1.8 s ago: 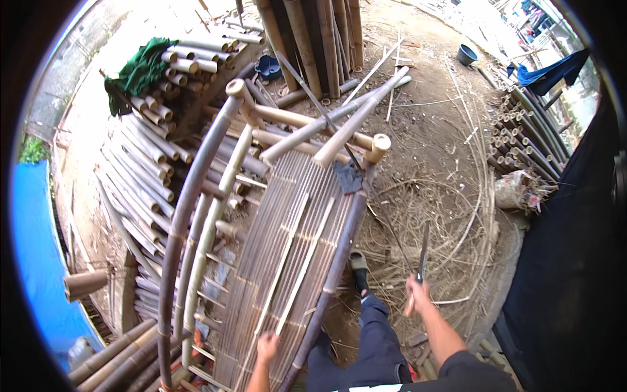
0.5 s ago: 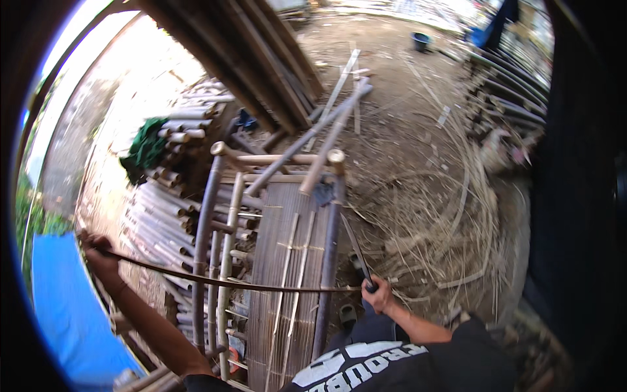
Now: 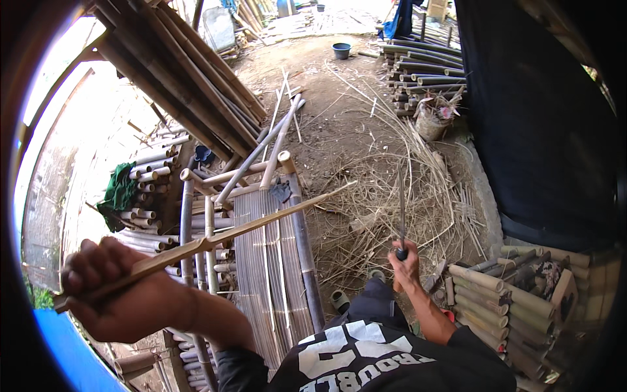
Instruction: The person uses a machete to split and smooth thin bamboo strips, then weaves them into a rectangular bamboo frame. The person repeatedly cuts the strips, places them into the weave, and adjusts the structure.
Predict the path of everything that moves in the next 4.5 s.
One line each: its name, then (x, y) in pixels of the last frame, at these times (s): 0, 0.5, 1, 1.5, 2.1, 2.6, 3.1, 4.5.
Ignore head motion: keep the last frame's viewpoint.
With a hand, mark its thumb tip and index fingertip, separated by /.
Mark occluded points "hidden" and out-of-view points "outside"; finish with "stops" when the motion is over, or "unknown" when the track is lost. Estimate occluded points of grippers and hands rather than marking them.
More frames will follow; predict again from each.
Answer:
machete with wooden handle: (402, 223) (434, 255) (441, 220) (388, 210) (373, 176) (448, 263) (429, 249) (391, 206)
long thin bamboo strip: (240, 229) (329, 192) (436, 176) (452, 172) (425, 163) (413, 151) (404, 143) (411, 147)
left hand: (67, 288)/(90, 287) (114, 184)/(168, 211) (377, 192)/(386, 206) (441, 222)/(431, 219) (404, 218)/(387, 196) unknown
right hand: (392, 252)/(397, 242) (430, 286)/(434, 274) (454, 255)/(450, 242) (430, 230)/(429, 225) (406, 213)/(406, 214) (445, 272)/(440, 281) (428, 262)/(426, 269) (399, 216)/(402, 222)

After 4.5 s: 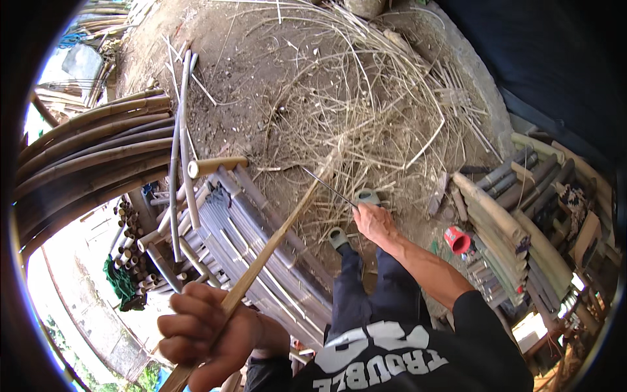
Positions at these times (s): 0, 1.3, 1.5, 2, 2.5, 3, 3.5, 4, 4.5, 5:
machete with wooden handle: (338, 194) (324, 181) (317, 169) (356, 163) (307, 286) (234, 369) (274, 374) (238, 347) (231, 338) (225, 313)
long thin bamboo strip: (282, 231) (303, 173) (297, 175) (220, 248) (295, 337) (253, 367) (246, 357) (267, 359) (275, 354) (281, 338)
left hand: (200, 389)/(205, 334) (253, 239)/(262, 237) (228, 255)/(247, 243) outside/(186, 380) (306, 381)/(316, 368) (290, 383)/(289, 368) (297, 377)/(289, 366) (320, 386)/(309, 381) (327, 391)/(317, 388) (336, 391)/(328, 387)
right hand: (354, 209)/(362, 213) (329, 182)/(335, 182) (332, 182)/(337, 182) (360, 183)/(359, 180) (286, 303)/(288, 300) (275, 386)/(274, 358) (299, 387)/(306, 357) (280, 368)/(303, 335) (282, 363)/(304, 324) (281, 347)/(310, 289)

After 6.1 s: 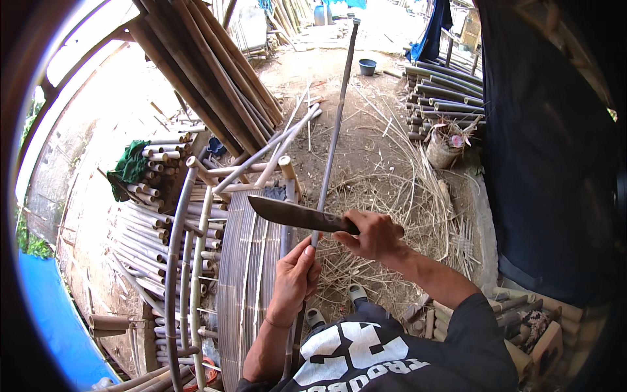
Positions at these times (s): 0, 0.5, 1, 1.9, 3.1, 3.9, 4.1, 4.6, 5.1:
machete with wooden handle: (315, 220) (322, 221) (328, 210) (383, 133) (323, 219) (373, 149) (376, 145) (414, 104) (349, 182)
long thin bamboo strip: (323, 196) (329, 203) (345, 196) (358, 207) (341, 188) (364, 209) (366, 212) (376, 225) (332, 199)
left hand: (308, 248)/(318, 238) (314, 267)/(322, 253) (317, 286)/(327, 273) (305, 325)/(316, 314) (313, 244)/(328, 232) (315, 308)/(334, 296) (310, 321)/(329, 311) (283, 361)/(302, 353) (310, 276)/(322, 270)
right hand: (331, 242)/(350, 234) (341, 227)/(357, 222) (357, 209)/(369, 205) (402, 153)/(410, 160) (341, 230)/(362, 220) (395, 165)/(405, 171) (396, 167)/(407, 171) (432, 126)/(442, 132) (371, 198)/(385, 197)

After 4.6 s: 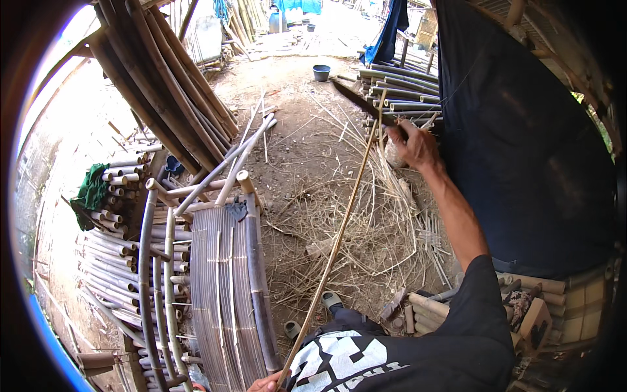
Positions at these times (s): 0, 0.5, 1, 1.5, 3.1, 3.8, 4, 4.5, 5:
machete with wooden handle: (370, 110) (308, 196) (321, 189) (344, 152) (297, 191) (263, 303) (266, 276) (298, 202) (318, 177)
long thin bamboo strip: (340, 235) (292, 215) (323, 214) (335, 217) (276, 255) (251, 261) (260, 257) (290, 250) (297, 244)
left hand: (272, 382)/(288, 370) (281, 296)/(291, 287) (302, 310)/(310, 296) (305, 341)/(313, 328) (286, 308)/(259, 292) (265, 311)/(269, 308) (275, 318)/(274, 310) (290, 370)/(287, 360) (281, 375)/(282, 370)
right hand: (389, 130)/(400, 134) (332, 211)/(346, 208) (338, 214)/(350, 209) (362, 173)/(369, 172) (285, 204)/(287, 210) (274, 307)/(290, 291) (277, 283)/(294, 271) (307, 215)/(327, 213) (325, 184)/(343, 180)

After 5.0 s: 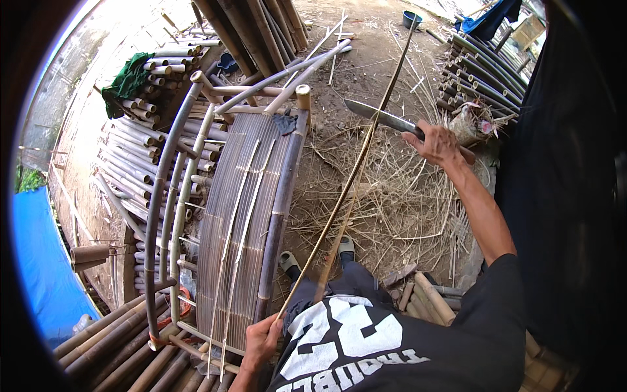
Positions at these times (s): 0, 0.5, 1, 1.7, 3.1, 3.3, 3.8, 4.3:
machete with wooden handle: (397, 122) (477, 90) (489, 116) (366, 168) (352, 187) (354, 185) (348, 192) (397, 153)
long thin bamboo strip: (348, 186) (369, 179) (353, 173) (371, 171) (370, 171) (363, 171) (359, 168) (385, 180)
left hand: (278, 323)/(280, 317) (238, 344)/(237, 346) (270, 305)/(270, 298) (369, 281)/(349, 230) (321, 269)/(334, 249) (309, 282)/(322, 264) (310, 278)/(323, 265) (312, 310)/(320, 294)
right hand: (404, 135)/(422, 138) (485, 103)/(496, 111) (491, 133)/(498, 147) (385, 190)/(398, 190) (371, 204)/(390, 192) (377, 199)/(394, 189) (369, 214)/(385, 207) (407, 177)/(419, 182)

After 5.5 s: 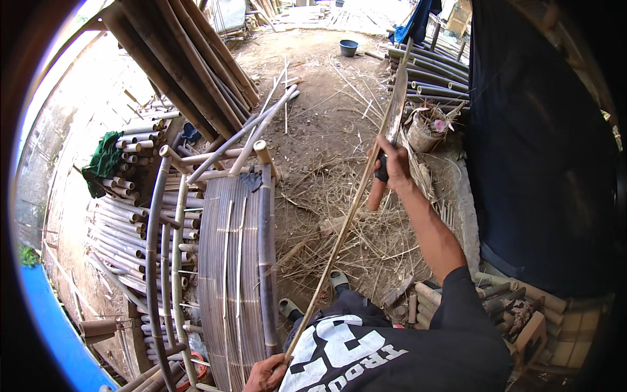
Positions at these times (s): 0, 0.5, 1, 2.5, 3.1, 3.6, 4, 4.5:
machete with wooden handle: (392, 127) (308, 176) (331, 159) (326, 190) (373, 143) (287, 245) (289, 232) (285, 245)
long thin bamboo strip: (351, 214) (313, 205) (328, 205) (318, 226) (338, 227) (280, 229) (284, 240) (282, 238)
left hand: (285, 365)/(289, 355) (305, 255)/(315, 250) (303, 299)/(313, 298) (300, 310)/(301, 310) (283, 355)/(288, 354) (277, 266)/(288, 258) (279, 273)/(290, 264) (281, 275)/(290, 266)
right hand: (381, 135)/(376, 146) (320, 205)/(330, 204) (350, 181)/(363, 180) (342, 206)/(361, 205) (385, 157)/(397, 163) (309, 260)/(327, 246) (306, 258)/(322, 245) (305, 263)/(322, 249)

